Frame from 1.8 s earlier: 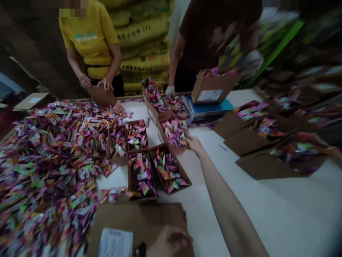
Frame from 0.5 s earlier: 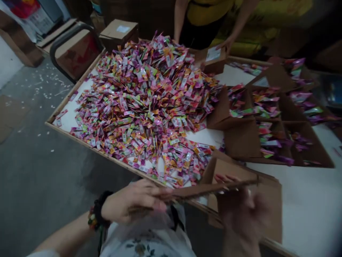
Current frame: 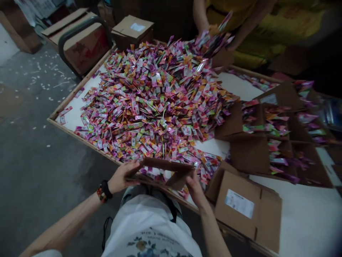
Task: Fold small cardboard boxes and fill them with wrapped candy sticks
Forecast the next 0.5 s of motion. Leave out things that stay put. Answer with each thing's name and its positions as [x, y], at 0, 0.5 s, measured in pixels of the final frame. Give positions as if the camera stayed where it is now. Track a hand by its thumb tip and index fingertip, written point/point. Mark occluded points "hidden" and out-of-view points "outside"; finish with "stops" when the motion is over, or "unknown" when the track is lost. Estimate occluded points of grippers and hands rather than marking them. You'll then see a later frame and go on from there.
left hand: [138, 184]/[140, 163] [145, 167]/[138, 151]
right hand: [183, 175]/[183, 167] [171, 175]/[169, 164]

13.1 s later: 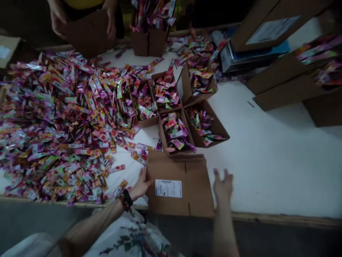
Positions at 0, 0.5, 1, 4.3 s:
small folding cardboard box with white label: [180, 187] [152, 239] [27, 234] [74, 183]
left hand: [152, 178]/[150, 164] outside outside/[12, 214] [65, 191]/[70, 184]
right hand: [217, 165]/[227, 166] [203, 228]/[192, 212] unknown

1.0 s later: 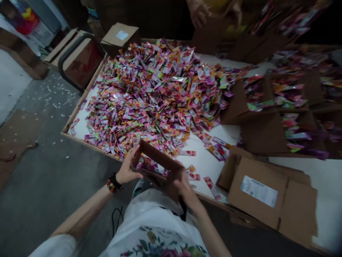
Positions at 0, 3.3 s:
small folding cardboard box with white label: [159, 168] [157, 149]
left hand: [143, 178]/[141, 148] [145, 153]/[154, 148]

